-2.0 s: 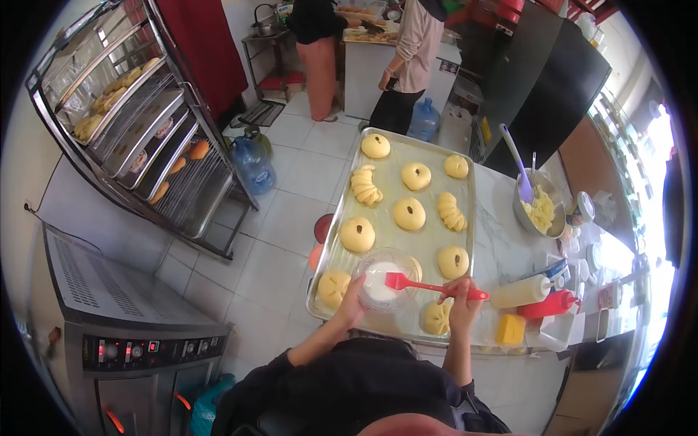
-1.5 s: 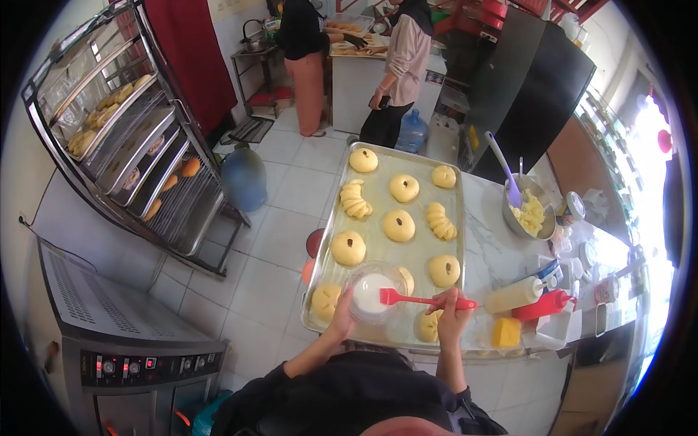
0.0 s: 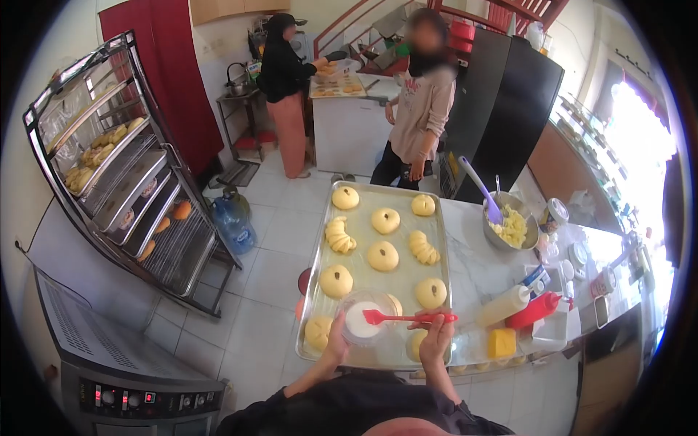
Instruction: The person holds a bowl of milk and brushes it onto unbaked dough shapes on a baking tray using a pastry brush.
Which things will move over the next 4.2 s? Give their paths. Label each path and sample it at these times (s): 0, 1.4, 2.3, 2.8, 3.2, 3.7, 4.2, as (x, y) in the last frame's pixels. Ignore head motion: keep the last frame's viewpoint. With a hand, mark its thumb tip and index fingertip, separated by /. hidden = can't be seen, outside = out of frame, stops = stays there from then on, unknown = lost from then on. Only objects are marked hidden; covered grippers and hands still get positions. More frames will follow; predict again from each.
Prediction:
clear plastic bowl of milk: (364, 318) (319, 305) (318, 294) (317, 298) (351, 310) (338, 315) (301, 306)
red silicone pastry brush: (410, 318) (406, 334) (416, 324) (410, 320) (453, 305) (378, 304) (336, 299)
left hand: (341, 311)/(354, 303) (293, 306)/(304, 293) (292, 298)/(303, 286) (292, 305)/(300, 290) (325, 313)/(336, 298) (310, 316)/(325, 302) (272, 302)/(289, 290)
right hand: (443, 315)/(431, 314) (417, 342)/(416, 340) (445, 324)/(437, 323) (432, 319)/(426, 318) (493, 299)/(483, 299) (414, 289)/(408, 275) (457, 288)/(455, 258)

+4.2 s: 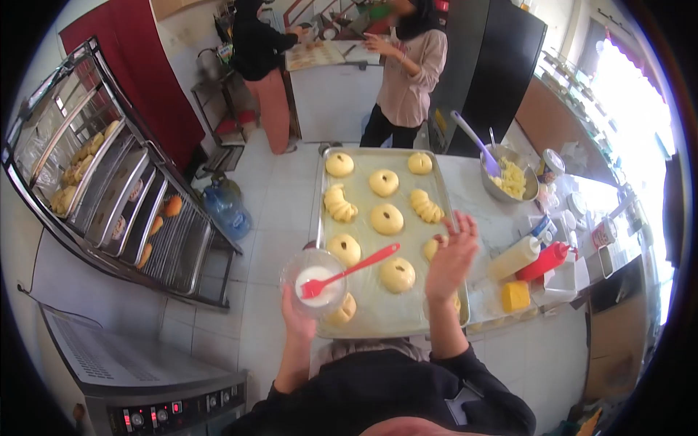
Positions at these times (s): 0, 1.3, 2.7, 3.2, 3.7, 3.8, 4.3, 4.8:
clear plastic bowl of milk: (314, 283) (291, 276) (335, 302) (332, 304) (330, 300) (329, 301) (333, 293) hidden
red silicone pastry brush: (350, 270) (328, 270) (432, 276) (431, 283) (427, 253) (439, 251) (451, 270) (432, 284)
left hand: (283, 285)/(299, 269) (265, 274)/(283, 264) (309, 310)/(316, 294) (305, 312)/(312, 295) (301, 308)/(307, 291) (301, 309)/(306, 293) (306, 301)/(312, 284) unknown
right hand: (478, 243)/(470, 213) (471, 372)/(497, 221) (458, 260)/(449, 267) (447, 272)/(443, 276) (452, 237)/(444, 243) (465, 235)/(456, 242) (479, 260)/(470, 265) (454, 282)/(447, 285)

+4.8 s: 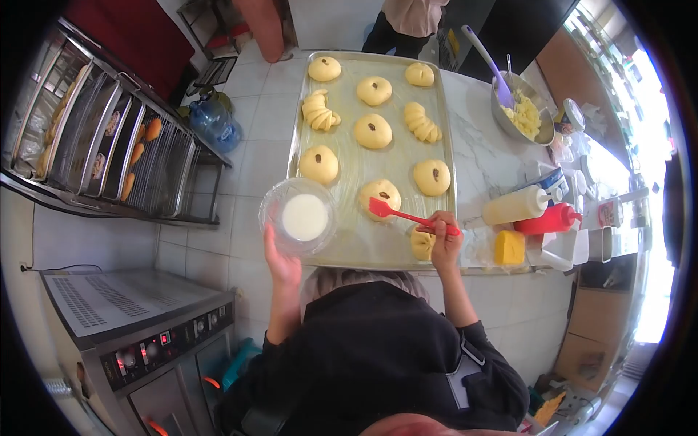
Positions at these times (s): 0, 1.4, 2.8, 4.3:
clear plastic bowl of milk: hidden (257, 250) (268, 251) (234, 261)
red silicone pastry brush: (413, 218) (344, 197) (311, 222) (334, 191)
right hand: (440, 220)/(432, 222) (387, 169)/(372, 178) (342, 194)/(335, 202) (352, 160)/(348, 168)

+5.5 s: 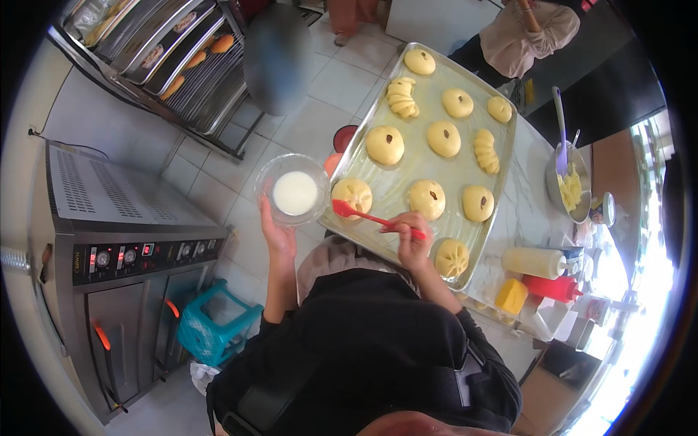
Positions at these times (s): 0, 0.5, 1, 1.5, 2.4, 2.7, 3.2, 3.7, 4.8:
clear plastic bowl of milk: (292, 190) (313, 187) (319, 185) (328, 186) (356, 190) (333, 183) (322, 181) (326, 183) (303, 149)
red silicone pastry brush: (378, 220) (411, 222) (425, 212) (428, 202) (440, 184) (422, 160) (430, 170) (426, 185) (407, 125)
left hand: (261, 198)/(271, 179) (280, 190)/(290, 172) (286, 186)/(296, 169) (296, 187)/(308, 169) (325, 187)/(337, 173) (303, 184)/(316, 169) (288, 183)/(302, 167) (294, 183)/(307, 169) (272, 146)/(289, 137)
right hand: (400, 221)/(397, 225) (446, 221)/(435, 223) (455, 215)/(443, 214) (459, 203)/(447, 204) (487, 180)/(470, 184) (454, 161)/(443, 163) (458, 171)/(451, 171) (455, 195)/(445, 197) (437, 109)/(430, 117)

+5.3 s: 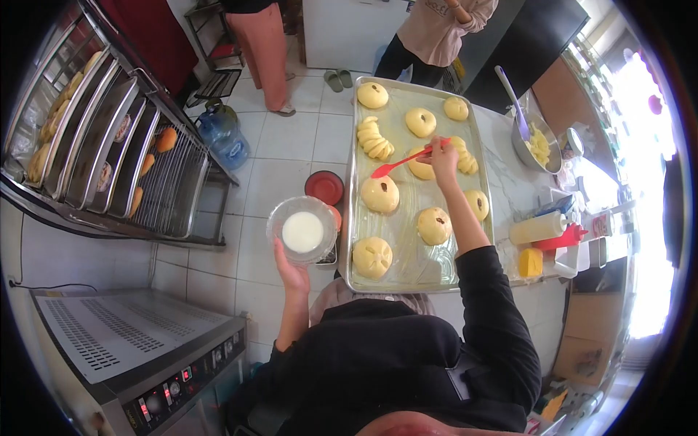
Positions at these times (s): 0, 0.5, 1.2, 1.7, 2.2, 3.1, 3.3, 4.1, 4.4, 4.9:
clear plastic bowl of milk: (302, 230) (307, 227) (317, 224) (336, 230) (395, 225) (431, 222) (429, 227) (434, 219) (441, 214) (430, 230)
red silicone pastry brush: (410, 158) (407, 184) (444, 199) (446, 206) (492, 203) (481, 176) (491, 176) (508, 190) (505, 205) (468, 158)
left hand: (274, 241)/(282, 225) (278, 236)/(285, 217) (287, 230)/(295, 212) (306, 235)/(315, 216) (373, 232)/(375, 215) (422, 236)/(412, 223) (419, 245)/(409, 227) (425, 233)/(412, 219) (430, 227)/(416, 213) (421, 247)/(407, 230)
right hand: (437, 134)/(429, 143) (432, 171)/(423, 178) (465, 187)/(459, 194) (476, 201)/(466, 203) (519, 204)/(509, 206) (499, 173)/(491, 176) (504, 177)/(497, 178) (521, 193)/(517, 195) (519, 194)/(510, 201) (491, 155)/(483, 159)

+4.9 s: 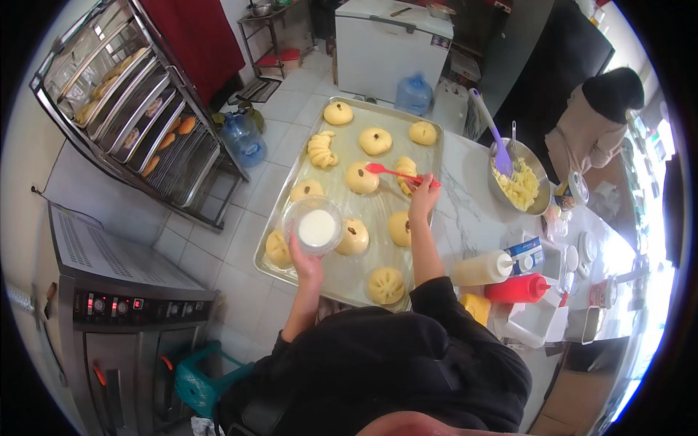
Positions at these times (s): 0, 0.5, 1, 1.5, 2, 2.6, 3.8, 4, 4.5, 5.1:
clear plastic bowl of milk: (314, 226) (269, 241) (231, 222) (228, 215) (231, 213) (226, 213) (335, 218) (338, 220) (323, 212) (345, 215)
red silicone pastry brush: (402, 175) (405, 190) (406, 184) (385, 189) (358, 159) (379, 152) (375, 229) (414, 238) (415, 249) (409, 264)
left hand: (290, 234)/(296, 221) (246, 255)/(253, 239) (210, 235)/(216, 221) (208, 225)/(216, 213) (210, 221)/(218, 209) (205, 222)/(214, 210) (308, 212)/(320, 201) (310, 212)/(326, 203) (298, 205)/(313, 198) (319, 206)/(333, 199)
right hand: (430, 176)/(422, 179) (433, 190)/(425, 193) (431, 182)/(422, 186) (407, 196)/(402, 196) (373, 141)/(372, 150) (404, 132)/(399, 141) (412, 228)/(400, 232) (457, 253)/(444, 252) (433, 267)/(425, 267) (410, 284)/(407, 284)

